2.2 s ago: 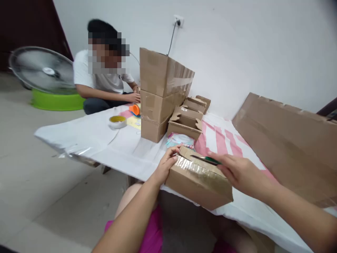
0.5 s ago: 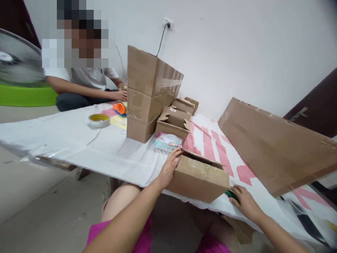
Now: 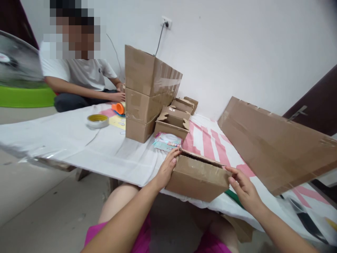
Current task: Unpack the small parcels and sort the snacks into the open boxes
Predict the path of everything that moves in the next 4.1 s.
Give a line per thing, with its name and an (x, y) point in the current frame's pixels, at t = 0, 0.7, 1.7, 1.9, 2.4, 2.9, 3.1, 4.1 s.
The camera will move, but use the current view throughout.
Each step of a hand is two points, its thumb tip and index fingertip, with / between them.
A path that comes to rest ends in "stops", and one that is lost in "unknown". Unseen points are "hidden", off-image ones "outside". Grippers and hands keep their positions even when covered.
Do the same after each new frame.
left hand: (175, 158)/(182, 152) (179, 163)/(187, 159) (179, 163)/(187, 160) (179, 163)/(187, 160) (179, 163)/(187, 161) (180, 164)/(187, 162) (180, 163)/(186, 163) (179, 163)/(185, 165)
right hand: (229, 178)/(225, 168) (204, 169)/(200, 162) (194, 159)/(192, 163) (193, 160)/(190, 157) (195, 161)/(192, 164) (192, 158)/(190, 162) (194, 160)/(192, 164) (195, 163)/(193, 167)

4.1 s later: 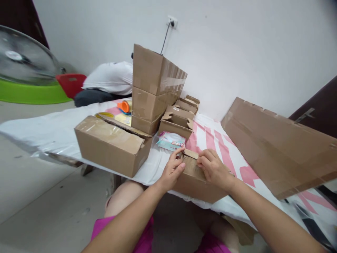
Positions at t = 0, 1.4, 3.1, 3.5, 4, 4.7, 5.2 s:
small taped cardboard box: (201, 178) (201, 178) (206, 184) (207, 181) (207, 181) (204, 180) (208, 174)
white and yellow snack packet: hidden hidden (207, 175) (207, 175) (207, 175) (203, 172) (215, 171)
left hand: (184, 162)/(190, 165) (184, 162)/(189, 166) (182, 168)/(185, 173) (180, 179)/(193, 159) (187, 177)/(192, 166) (189, 181)/(193, 174) (190, 176)/(191, 171)
right hand: (200, 163)/(197, 167) (220, 169)/(216, 173) unknown

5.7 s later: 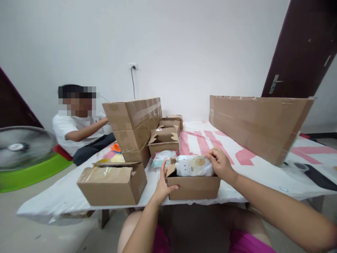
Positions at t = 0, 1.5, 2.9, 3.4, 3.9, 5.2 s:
small taped cardboard box: (193, 183) (182, 168) (171, 166) (168, 166) (167, 157) (170, 145)
white and yellow snack packet: (194, 166) (212, 138) (217, 157) (207, 178) stops
left hand: (177, 187)/(163, 160) (202, 136)/(198, 130) (174, 176)/(185, 169) (173, 180)/(174, 174) (169, 172)/(170, 167) (191, 162)/(189, 162)
right hand: (208, 153)/(209, 158) (221, 135)/(222, 135) (224, 155)/(222, 159) (215, 178)/(213, 178) stops

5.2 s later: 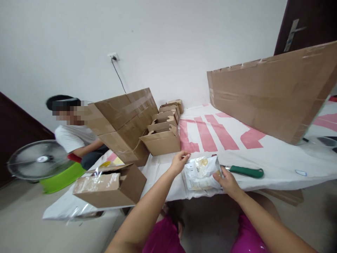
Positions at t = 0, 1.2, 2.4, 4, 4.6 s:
white and yellow snack packet: (202, 174) (203, 173) (171, 155) hidden (167, 157)
left hand: (187, 154)/(187, 155) (197, 167)/(194, 165) (167, 164)/(158, 158) unknown
right hand: (213, 173)/(212, 168) (212, 175)/(212, 170) (213, 176)/(212, 176) (212, 177)/(213, 179) (212, 177)/(213, 179)

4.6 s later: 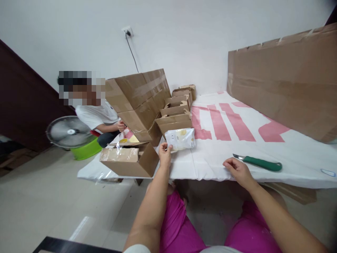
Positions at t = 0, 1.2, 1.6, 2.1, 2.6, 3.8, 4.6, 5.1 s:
green utility knife: (259, 163) (259, 163) (259, 163) (259, 163) (259, 163) (188, 138) (260, 158) (244, 160)
white and yellow snack packet: (180, 140) (172, 135) stops
small taped cardboard box: (129, 160) (129, 160) (149, 155) (188, 149) (210, 152) (198, 153) (199, 150) (201, 150)
left hand: (170, 144)/(167, 142) (98, 163)/(98, 160) (131, 160)/(125, 160) (168, 158)/(165, 157) (187, 146)/(186, 137) (181, 146)/(180, 137) (182, 148)/(181, 147) (190, 156)/(194, 155)
right hand: (224, 163)/(224, 166) (223, 164)/(224, 167) (222, 165)/(222, 168) (222, 163)/(223, 155) (225, 161)/(229, 153) (199, 136)/(192, 136) (265, 159)/(258, 154) (236, 127)/(233, 125)

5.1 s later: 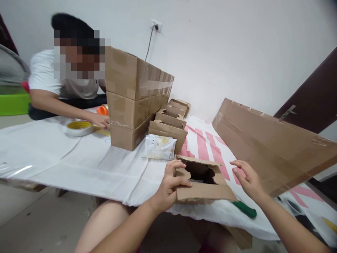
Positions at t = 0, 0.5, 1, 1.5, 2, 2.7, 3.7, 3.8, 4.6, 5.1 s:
small taped cardboard box: (201, 183) (194, 179) (195, 177) (199, 177) (200, 179) (202, 179) (203, 177) (203, 177) (200, 178) (200, 178)
left hand: (187, 186)/(192, 186) (177, 181)/(187, 181) (188, 191)/(188, 165) (184, 210)/(190, 171) (186, 191)/(185, 184) (194, 211)/(197, 191) (196, 206)/(196, 183) (190, 201)/(195, 183) (169, 161)/(169, 159) (173, 164)/(173, 163)
right hand: (234, 168)/(230, 164) (200, 206)/(199, 165) (205, 211)/(198, 168) (202, 207)/(196, 209) (201, 207)/(196, 211) (208, 208)/(204, 209) (224, 240)/(214, 236) (221, 247)/(214, 243) outside (237, 238)/(235, 233)

